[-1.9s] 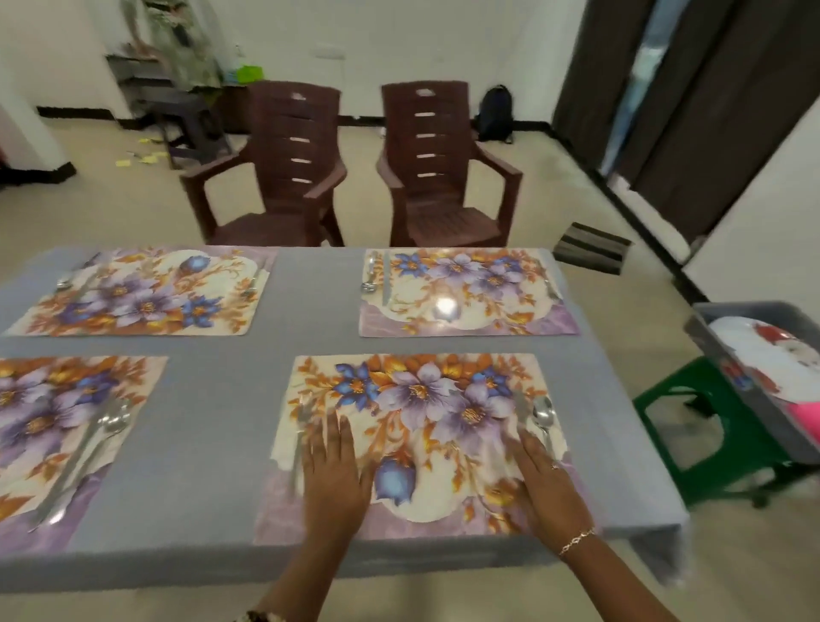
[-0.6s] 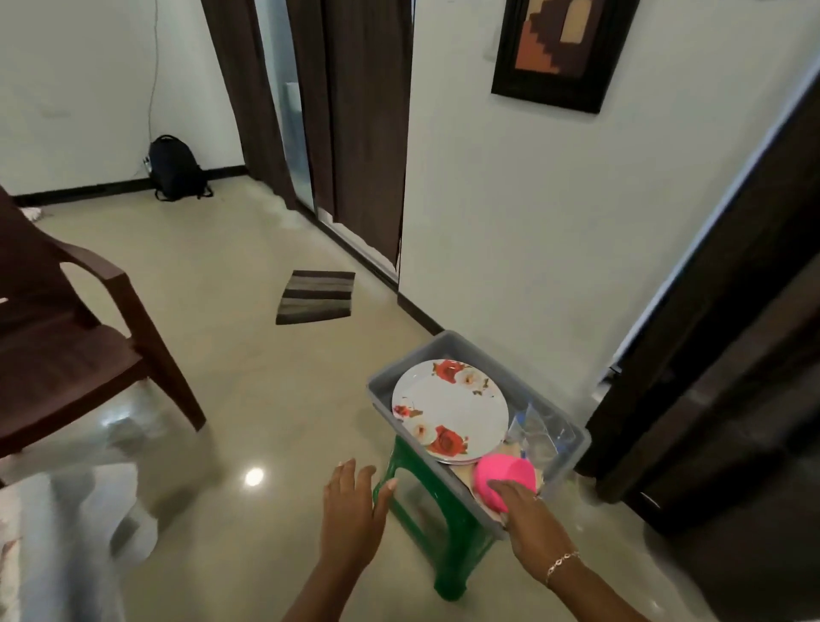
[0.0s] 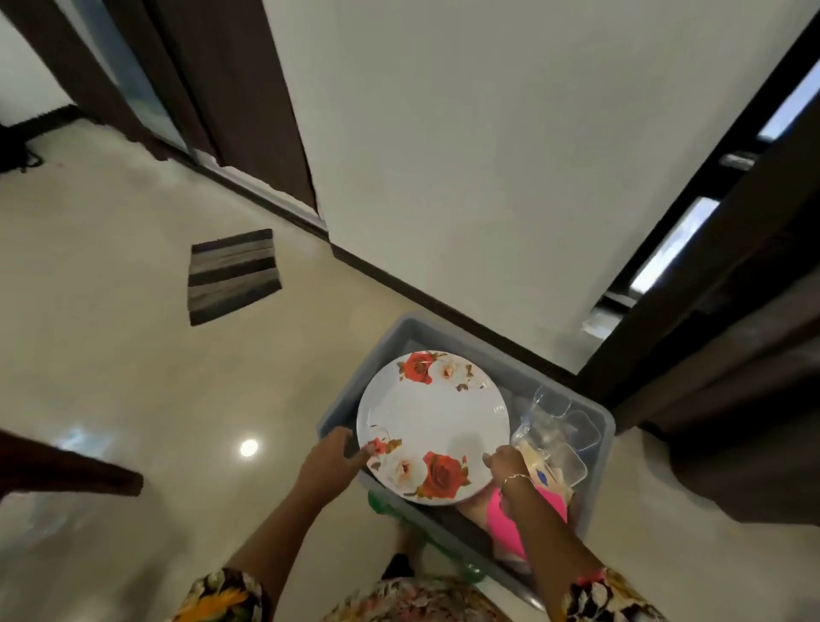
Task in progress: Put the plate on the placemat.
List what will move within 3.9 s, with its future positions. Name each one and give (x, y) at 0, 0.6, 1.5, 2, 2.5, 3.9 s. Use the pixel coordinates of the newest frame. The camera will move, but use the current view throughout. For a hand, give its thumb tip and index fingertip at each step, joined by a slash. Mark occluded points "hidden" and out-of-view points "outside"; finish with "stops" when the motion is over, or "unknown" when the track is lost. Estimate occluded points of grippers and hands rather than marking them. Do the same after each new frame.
white plate with red roses: (433, 427) (429, 445) (408, 405) (431, 368) outside outside
left hand: (375, 442)/(364, 443) (387, 416)/(368, 415) (336, 357)/(337, 356) (375, 272)/(379, 271) outside outside
right hand: (485, 463)/(486, 464) (494, 451)/(509, 460) (489, 421)/(493, 439) (493, 456)/(498, 466) outside unknown

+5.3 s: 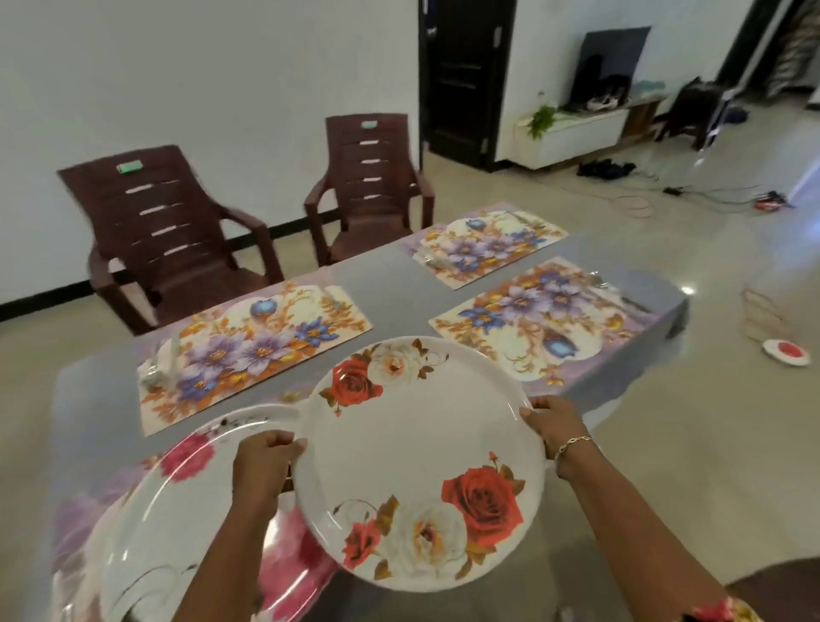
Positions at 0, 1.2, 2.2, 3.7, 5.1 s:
white plate with red roses: (419, 462) (559, 336) (514, 307) stops
white plate with pink flowers and black swirls: (205, 516) (205, 516) (220, 537) (224, 523) (67, 493)
left hand: (303, 447)/(302, 443) (487, 334)/(486, 337) (275, 577)/(273, 560) outside outside
right hand: (520, 412)/(517, 413) (623, 311)/(615, 311) (371, 418)/(361, 418) (231, 416)/(235, 419) outside

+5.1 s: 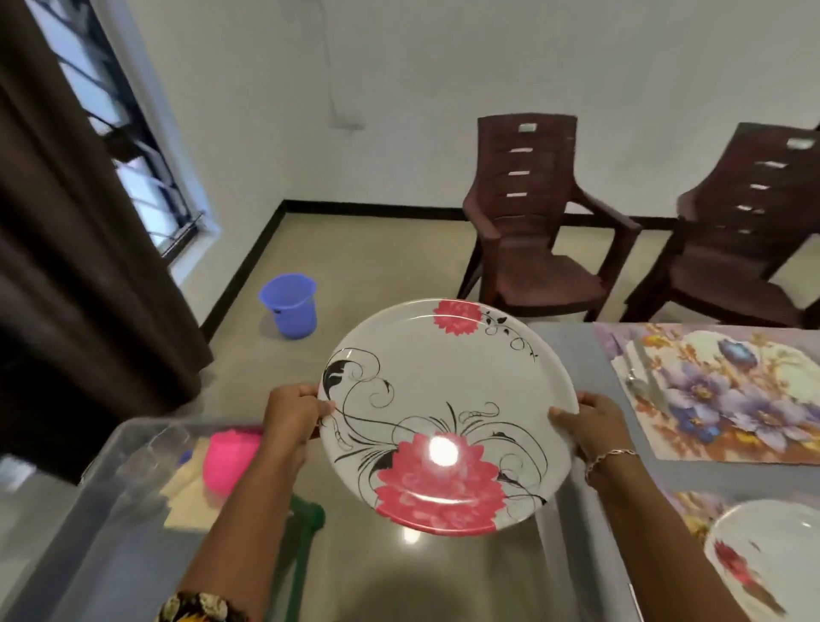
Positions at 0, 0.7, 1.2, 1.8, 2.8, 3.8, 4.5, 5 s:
white plate with pink flowers and black swirls: (447, 415) (508, 264) (604, 256) (703, 302) (726, 329) outside outside outside
left hand: (331, 412)/(336, 394) (449, 234)/(452, 229) (571, 220)/(581, 214) (699, 281)/(714, 270) (752, 321)/(755, 319) outside outside outside
right hand: (548, 415)/(556, 405) (571, 290)/(583, 287) (646, 302)/(660, 310) (705, 372)/(709, 372) (704, 395)/(713, 413) outside outside outside

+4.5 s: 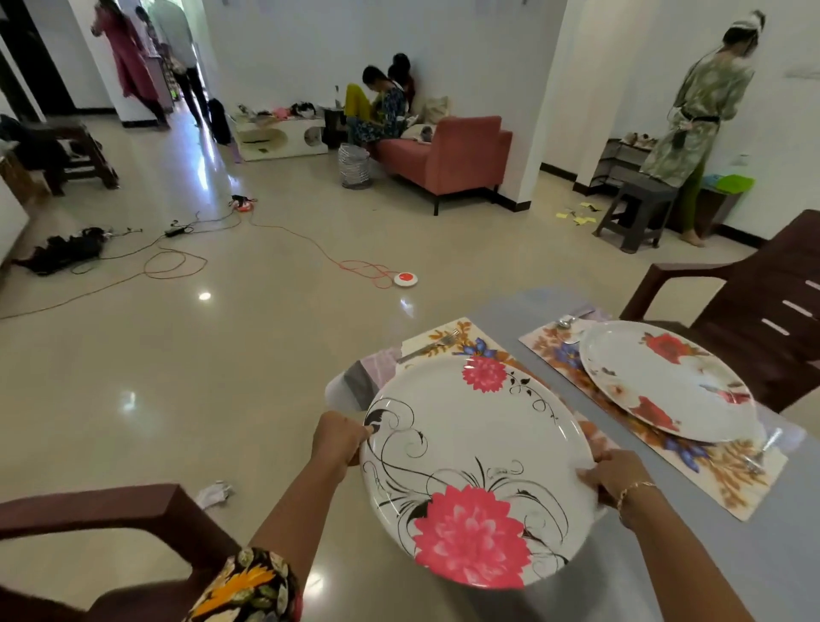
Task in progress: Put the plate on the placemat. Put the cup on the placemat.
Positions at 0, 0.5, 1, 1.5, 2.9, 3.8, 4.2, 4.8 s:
white plate with pink flowers and black swirls: (478, 468) (460, 427) (456, 423) (449, 412) stops
left hand: (373, 436)/(359, 435) (377, 395)/(367, 390) (379, 378)/(374, 381) (516, 441)/(521, 435) unknown
right hand: (583, 478)/(584, 470) (546, 450)/(571, 438) (555, 452)/(566, 445) (606, 572)/(618, 555) unknown

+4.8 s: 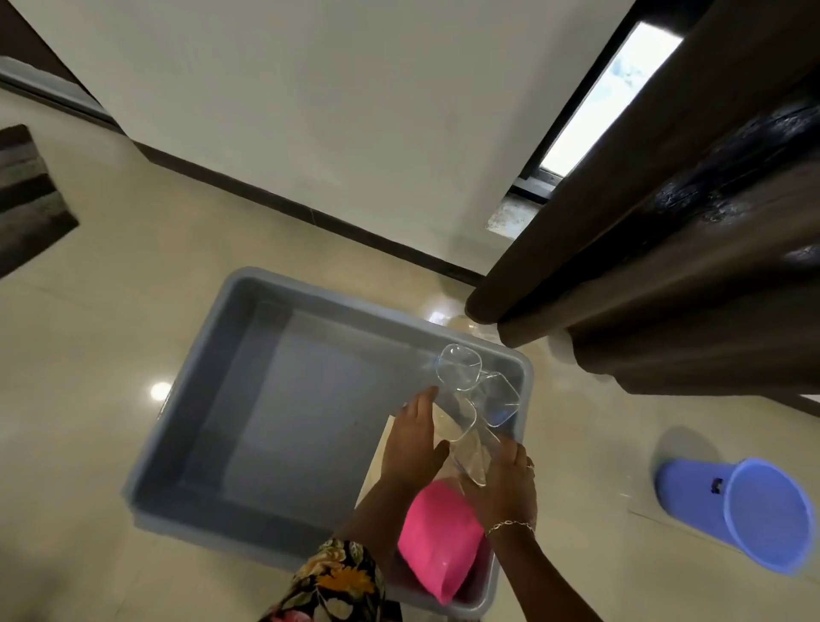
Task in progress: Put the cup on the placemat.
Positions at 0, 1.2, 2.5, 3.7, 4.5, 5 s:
clear drinking glass: (477, 454) outside hidden hidden hidden hidden
clear drinking glass: (451, 415) outside hidden hidden hidden hidden
left hand: (449, 440)/(436, 385) outside unknown
right hand: (451, 465)/(488, 433) outside unknown

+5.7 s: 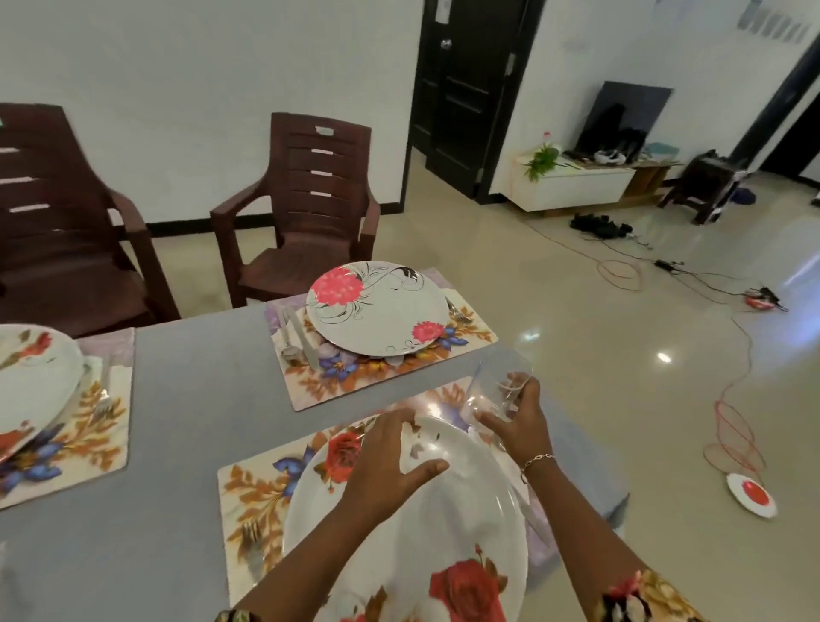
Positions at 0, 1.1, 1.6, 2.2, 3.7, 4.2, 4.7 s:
clear drinking glass: (493, 395) (479, 414) hidden hidden hidden hidden hidden
left hand: (449, 457)/(419, 406) (327, 529)/(263, 494) unknown
right hand: (472, 415)/(505, 379) (383, 495)/(380, 426) outside unknown

